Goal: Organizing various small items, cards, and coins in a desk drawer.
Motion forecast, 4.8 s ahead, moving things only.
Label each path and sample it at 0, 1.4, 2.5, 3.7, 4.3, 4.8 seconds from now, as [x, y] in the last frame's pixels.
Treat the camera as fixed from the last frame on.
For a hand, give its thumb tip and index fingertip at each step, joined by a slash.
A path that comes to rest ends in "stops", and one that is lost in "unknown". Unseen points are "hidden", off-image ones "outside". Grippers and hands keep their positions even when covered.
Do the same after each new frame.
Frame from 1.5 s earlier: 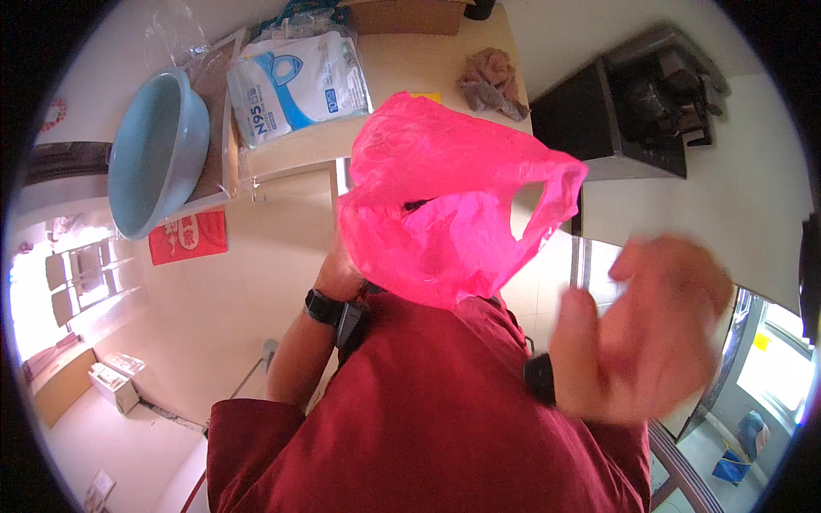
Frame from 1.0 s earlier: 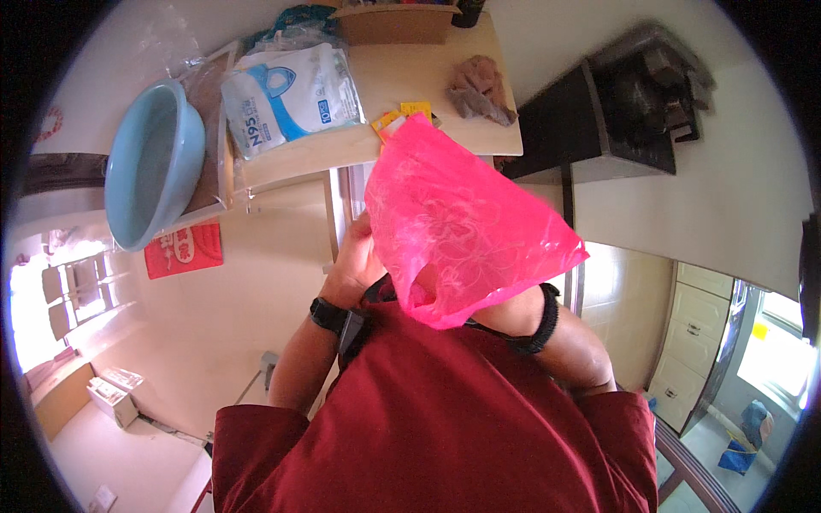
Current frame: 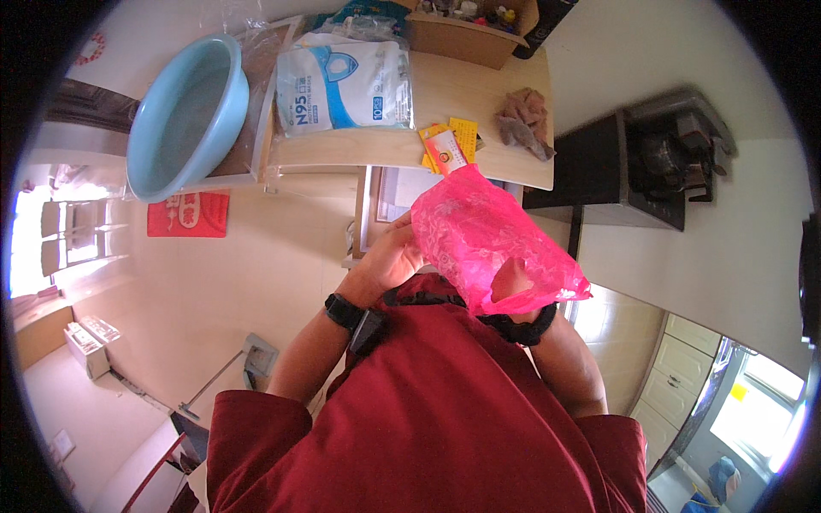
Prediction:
pink plastic bag: [490, 241] [364, 234] [412, 235] [468, 252] [474, 258] [488, 239]
small red and gold badge pin: hidden [572, 262] [484, 144] [477, 142] stops
left hand: [424, 220]/[442, 207] [342, 230]/[363, 217] [356, 227]/[379, 213] [429, 262]/[445, 244] [446, 251]/[464, 238] [439, 239]/[458, 212]
right hand: [455, 261]/[449, 235] [564, 270]/[587, 258] [498, 163]/[498, 153] [485, 289]/[485, 282] [477, 279]/[471, 270] [493, 248]/[483, 229]

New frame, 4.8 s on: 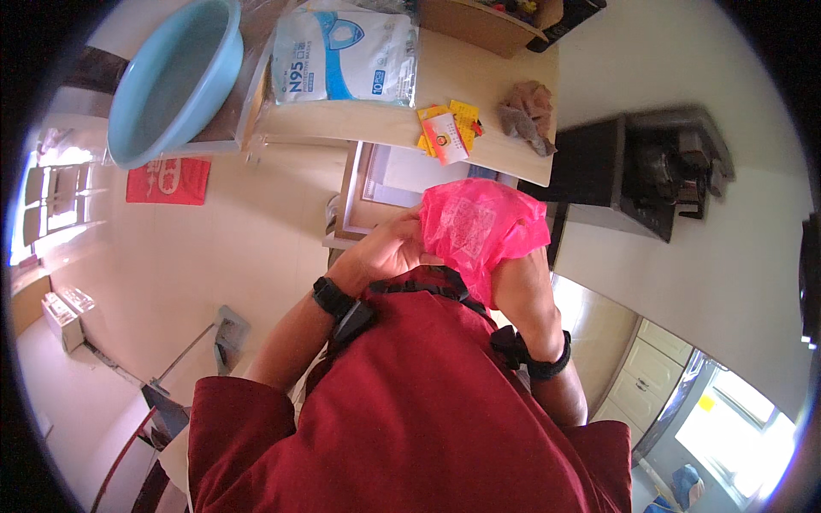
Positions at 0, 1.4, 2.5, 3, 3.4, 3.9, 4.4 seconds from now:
pink plastic bag: [480, 231] [472, 240] [382, 239] [379, 249] [373, 255] [374, 250] [386, 245]
small red and gold badge pin: hidden hidden [535, 244] [492, 171] hidden hidden hidden
gold coin: hidden hidden [552, 263] [503, 179] [503, 169] [503, 157] [503, 148]
silver coin: hidden hidden [614, 271] [520, 180] [506, 157] [494, 139] [510, 146]
left hand: [429, 225]/[452, 199] [423, 212]/[445, 201] [379, 240]/[378, 200] [335, 217]/[352, 202] [335, 223]/[349, 214] [329, 221]/[342, 208] [357, 233]/[352, 209]
right hand: [488, 242]/[481, 222] [445, 246]/[440, 216] [538, 260]/[537, 228] [502, 175]/[495, 162] [476, 132]/[470, 127] [490, 136]/[488, 138] [510, 145]/[508, 143]

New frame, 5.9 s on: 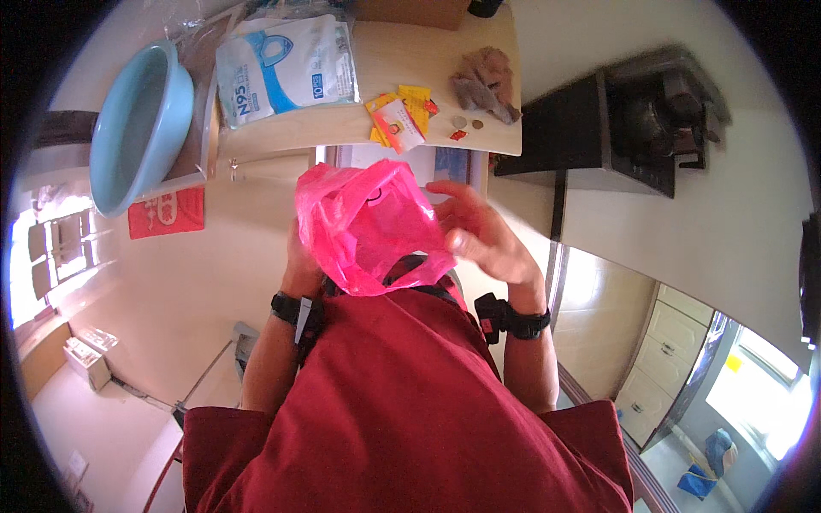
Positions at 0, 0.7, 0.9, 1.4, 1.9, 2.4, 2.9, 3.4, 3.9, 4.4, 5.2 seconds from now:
pink plastic bag: [369, 228] [401, 241] [405, 241] [370, 272] [407, 238] [423, 211] [438, 212] [375, 246] [399, 212] [347, 185] [339, 183]
left hand: [345, 218]/[339, 190] [346, 225]/[344, 195] [340, 217]/[339, 185] [352, 222]/[360, 182] [369, 170]/[394, 155] [353, 171]/[385, 146] [349, 160]/[369, 152] [353, 177]/[378, 164] [358, 256]/[386, 197] [314, 241]/[325, 164] [90, 314]/[101, 163]
right hand: [434, 238]/[427, 193] [482, 242]/[471, 218] [488, 240]/[478, 215] [422, 218]/[395, 200] [436, 153]/[409, 129] [493, 83]/[464, 74] [490, 210]/[496, 143] [472, 279]/[460, 221] [431, 231]/[416, 188] [470, 180]/[465, 169] [462, 140]/[476, 139]

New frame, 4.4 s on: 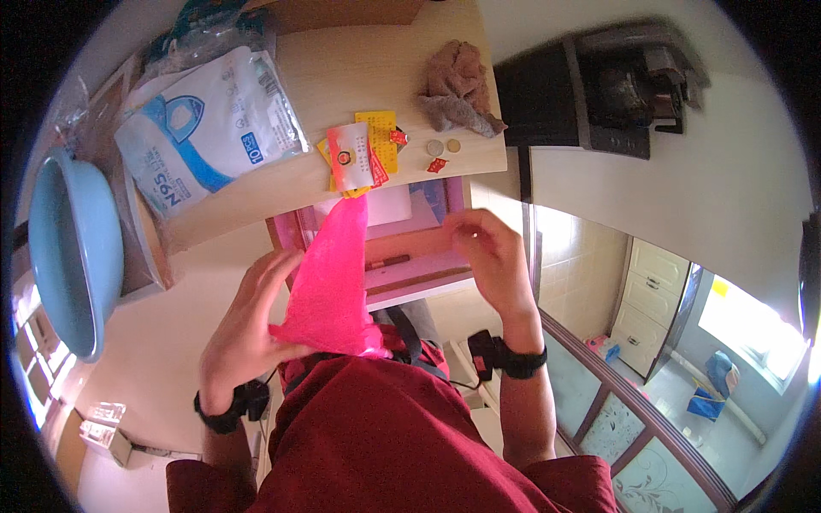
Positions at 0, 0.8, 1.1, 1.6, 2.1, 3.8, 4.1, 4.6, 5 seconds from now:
pink plastic bag: [333, 289] [328, 303] [328, 303] [328, 303] [328, 303] [347, 312] [347, 314] [348, 319] [338, 313]
small red and gold badge pin: [436, 165] [435, 166] [438, 173] [419, 248] [413, 221] [410, 299] [418, 304] [419, 305] [354, 187]
right hand: [460, 225]/[451, 210] [436, 167]/[451, 160] [443, 180]/[439, 170] [433, 259]/[425, 213] [437, 211]/[427, 200] [412, 304]/[400, 273] [415, 312]/[409, 278] [416, 314]/[414, 281] [407, 254]/[408, 240]

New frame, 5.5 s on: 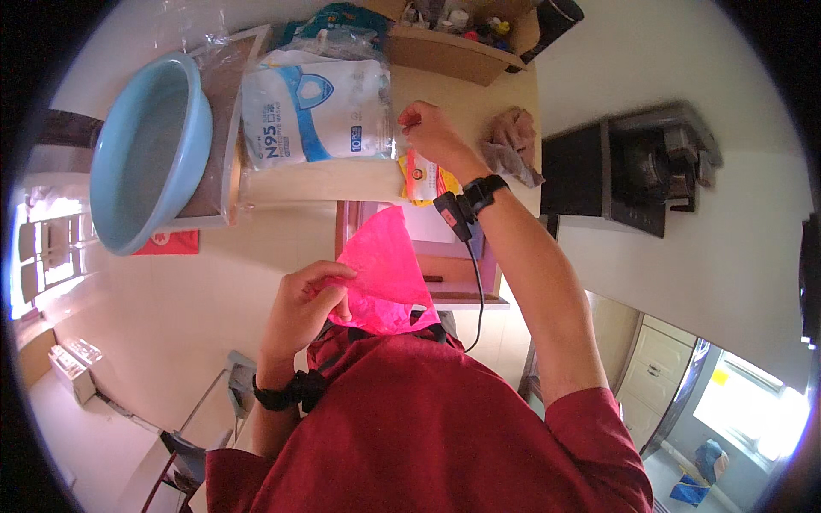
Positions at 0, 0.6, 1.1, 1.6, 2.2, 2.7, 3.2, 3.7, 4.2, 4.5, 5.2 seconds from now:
pink plastic bag: [382, 276] [374, 273] [388, 272] [416, 274] [405, 273] [395, 270] [391, 267] [388, 267] [392, 267] [401, 270] [406, 272]
small red and gold badge pin: [460, 173] [460, 173] [460, 173] [460, 173] [460, 173] [445, 153] [428, 133] stops
gold coin: [502, 187] [502, 187] [502, 187] [501, 191] hidden hidden hidden hidden [476, 178] [488, 214] [479, 308]
left hand: [339, 286]/[353, 276] [339, 285]/[353, 275] [365, 272]/[378, 261] [367, 251]/[379, 239] [372, 261]/[385, 254] [358, 272]/[371, 264] [355, 265]/[370, 259] [349, 264]/[364, 259] [352, 254]/[367, 251] [357, 254]/[372, 252] [362, 255]/[380, 255]
right hand: [409, 127]/[402, 120] [414, 125]/[404, 104] [501, 165]/[496, 147] [498, 192]/[505, 187] [486, 166]/[485, 168] [412, 123]/[423, 112] [438, 123]/[442, 124] [431, 116]/[443, 112] [492, 183]/[486, 163] [495, 224]/[495, 195] [485, 321]/[490, 290]

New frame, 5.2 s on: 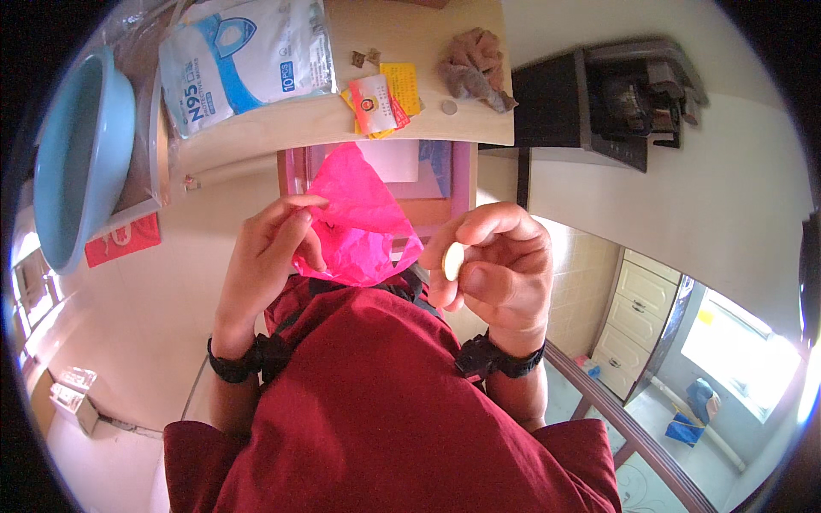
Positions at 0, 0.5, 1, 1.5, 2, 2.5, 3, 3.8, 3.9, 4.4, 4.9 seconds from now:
pink plastic bag: [357, 221] [355, 219] [356, 220] [357, 221] [356, 222] [352, 221] [352, 220] [339, 224] [344, 223] [340, 224] [347, 224]
gold coin: [453, 260] [467, 287] [451, 325] [446, 355] [445, 369] [431, 351] hidden hidden hidden hidden hidden
silver coin: [448, 106] [448, 106] [448, 106] [448, 106] [448, 106] [448, 106] [448, 106] [462, 112] [467, 116] [465, 135] [462, 170]
right hand: [463, 276]/[467, 233] [476, 290]/[495, 276] [461, 335]/[471, 323] [445, 373]/[466, 359] [440, 374]/[466, 369] [427, 352]/[446, 352] [450, 207]/[436, 196] [453, 109]/[461, 107] [453, 112]/[461, 109] [453, 134]/[467, 133] [468, 174]/[462, 157]

